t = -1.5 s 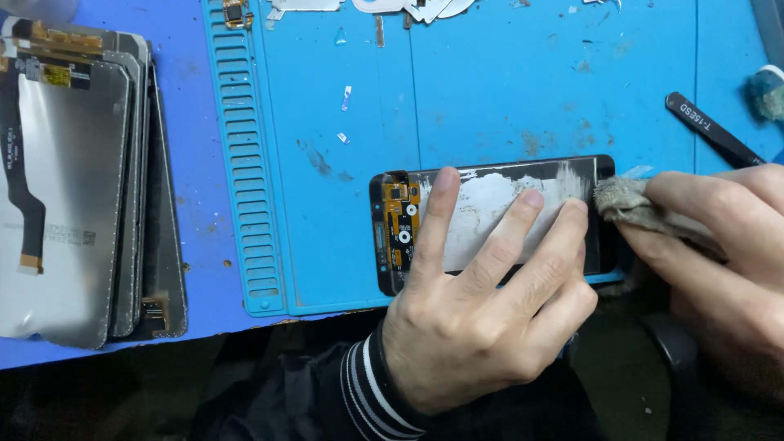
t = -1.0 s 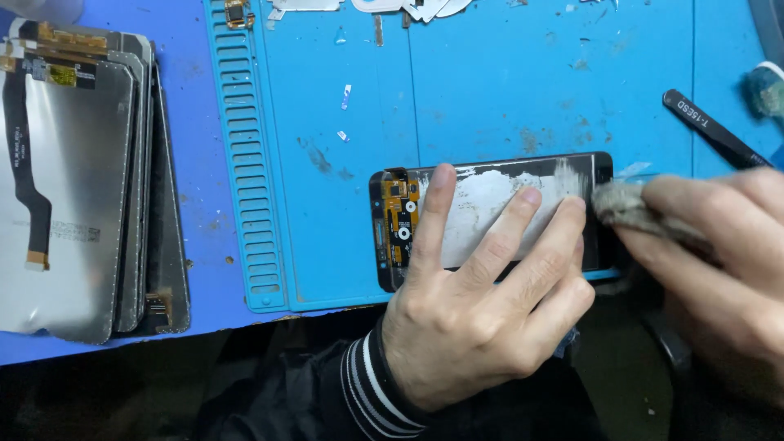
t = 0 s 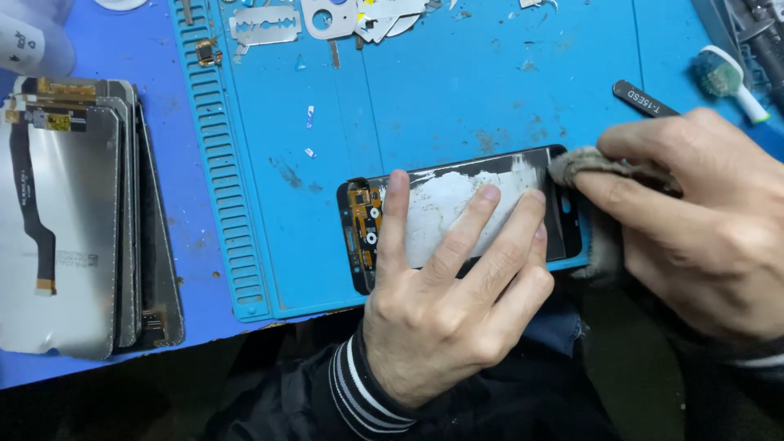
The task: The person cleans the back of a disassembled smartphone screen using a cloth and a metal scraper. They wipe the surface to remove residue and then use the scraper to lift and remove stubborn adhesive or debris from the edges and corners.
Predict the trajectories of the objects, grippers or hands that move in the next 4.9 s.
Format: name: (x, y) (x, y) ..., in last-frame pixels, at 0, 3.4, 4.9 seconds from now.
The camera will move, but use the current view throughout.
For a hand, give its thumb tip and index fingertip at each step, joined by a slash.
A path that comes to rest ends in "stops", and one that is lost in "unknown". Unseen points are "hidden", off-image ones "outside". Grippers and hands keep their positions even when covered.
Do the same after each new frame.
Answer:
metal scraper: hidden (688, 198) (630, 194)
left hand: (549, 234)/(528, 263) (551, 250)/(561, 238) (547, 226)/(549, 210)
right hand: (620, 191)/(570, 171) (707, 190)/(679, 184) (612, 192)/(658, 199)

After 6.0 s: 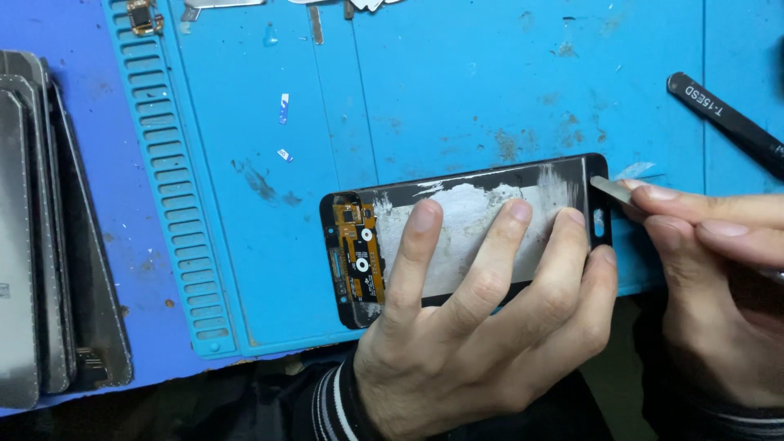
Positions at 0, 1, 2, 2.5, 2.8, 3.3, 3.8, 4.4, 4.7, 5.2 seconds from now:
metal scraper: (684, 220) (681, 220) (678, 233) (671, 232) (671, 228) (674, 225) (674, 222) (676, 226) (681, 221) (688, 218)
right hand: (662, 218)/(717, 230) (651, 215)/(709, 233) (654, 228)/(695, 246) (648, 220)/(635, 214) (646, 213)/(653, 237) (649, 207)/(639, 204) (653, 211)/(697, 232) (651, 216)/(650, 217) (656, 201)/(666, 216) (660, 197)/(689, 222)

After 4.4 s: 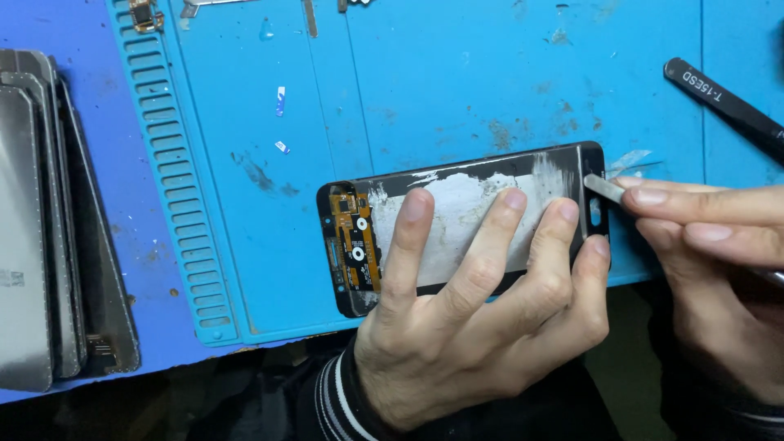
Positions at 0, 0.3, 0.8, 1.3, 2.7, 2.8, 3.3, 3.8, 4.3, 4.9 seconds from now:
gray cleaning cloth: hidden hidden hidden hidden hidden hidden outside outside (642, 431) (711, 259)
metal scraper: (679, 223) (684, 217) (690, 214) outside (717, 148) stops
left hand: (594, 261)/(595, 243) (596, 258)/(594, 242) (601, 261)/(602, 246) (605, 266)/(606, 269) outside outside outside outside/(510, 434) outside/(585, 380) outside/(596, 386)
right hand: (653, 213)/(653, 214) (658, 197)/(668, 213) (662, 193)/(692, 219) outside (736, 359)/(685, 330) (682, 367)/(630, 337) (659, 382)/(609, 367) outside/(582, 401) outside/(699, 401) (670, 279)/(662, 258)

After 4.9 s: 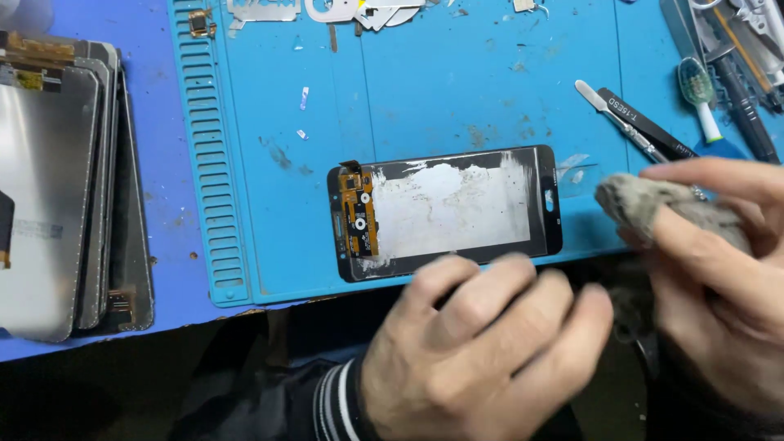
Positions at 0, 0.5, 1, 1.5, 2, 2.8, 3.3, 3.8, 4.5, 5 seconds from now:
gray cleaning cloth: (662, 211) (599, 194) (588, 166) (588, 176) (588, 188) (579, 162) (567, 165) (568, 180) (723, 180) (588, 204)
left hand: (577, 327)/(588, 293) (535, 238)/(537, 233) (538, 238)/(538, 229) (544, 235)/(540, 230) (549, 244)/(546, 229) (549, 244)/(548, 230) (549, 244)/(554, 229) (551, 245)/(558, 230) (555, 232)/(552, 229) (557, 244)/(548, 239)
right hand: (634, 235)/(624, 213) (631, 229)/(583, 181) (605, 214)/(572, 165) (613, 201)/(571, 156) (605, 239)/(566, 175) (604, 210)/(571, 169) (600, 195)/(563, 171) (592, 205)/(573, 173) (702, 202)/(718, 149) (603, 208)/(581, 200)

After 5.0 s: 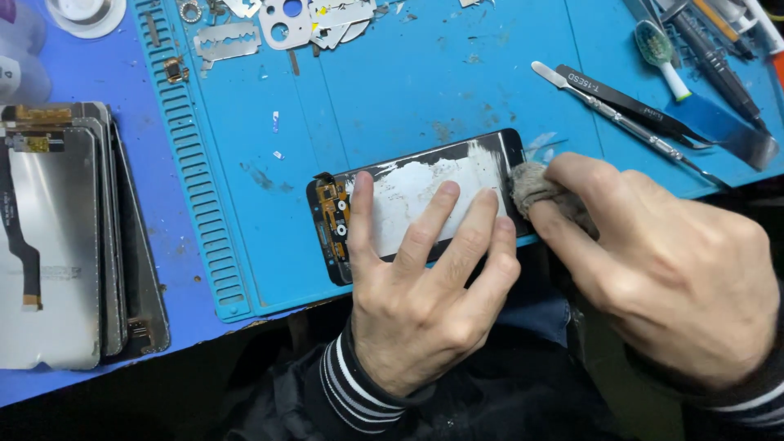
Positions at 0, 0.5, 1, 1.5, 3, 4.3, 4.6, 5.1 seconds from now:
gray cleaning cloth: (545, 192) (532, 171) (533, 175) (608, 289) (449, 354) outside outside outside
left hand: (510, 237)/(506, 232) (511, 244)/(505, 233) (515, 251)/(507, 239) (522, 263)/(509, 239) outside outside outside outside
right hand: (558, 195)/(540, 190) (560, 187)/(531, 164) (557, 188)/(538, 184) (632, 327)/(576, 280) (479, 422)/(510, 402) unknown

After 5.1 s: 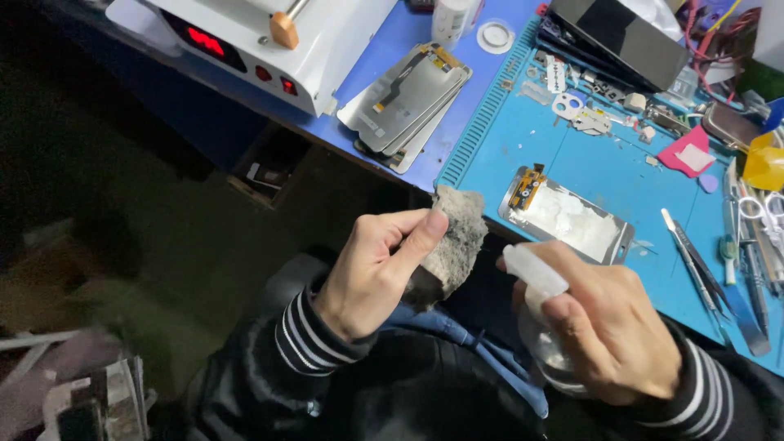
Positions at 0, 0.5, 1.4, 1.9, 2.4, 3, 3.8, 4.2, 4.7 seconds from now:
disassembled smartphone screen with white residue: (567, 218) (567, 218) (567, 218) (567, 218) (572, 255) (600, 243) (622, 153) (620, 152) (618, 147)
gray cleaning cloth: (450, 245) (462, 268) (653, 301) (694, 346) (654, 354) (657, 306) (662, 294) (639, 295) (634, 285)
clear spray bottle: (546, 326) outside hidden hidden hidden hidden hidden hidden hidden
left hand: (443, 215)/(398, 257) (463, 236)/(450, 264) (658, 277)/(658, 284) (567, 256)/(569, 189) (536, 288)/(526, 206) (581, 232)/(553, 140) (626, 169)/(603, 149) (623, 167)/(601, 146) (624, 166)/(600, 137)
right hand: (564, 297)/(509, 263) outside (664, 319)/(663, 316) (742, 383)/(725, 333) (778, 382)/(776, 405) (657, 281)/(645, 280) (636, 230)/(611, 226) (651, 244)/(616, 234) (614, 254)/(604, 246)

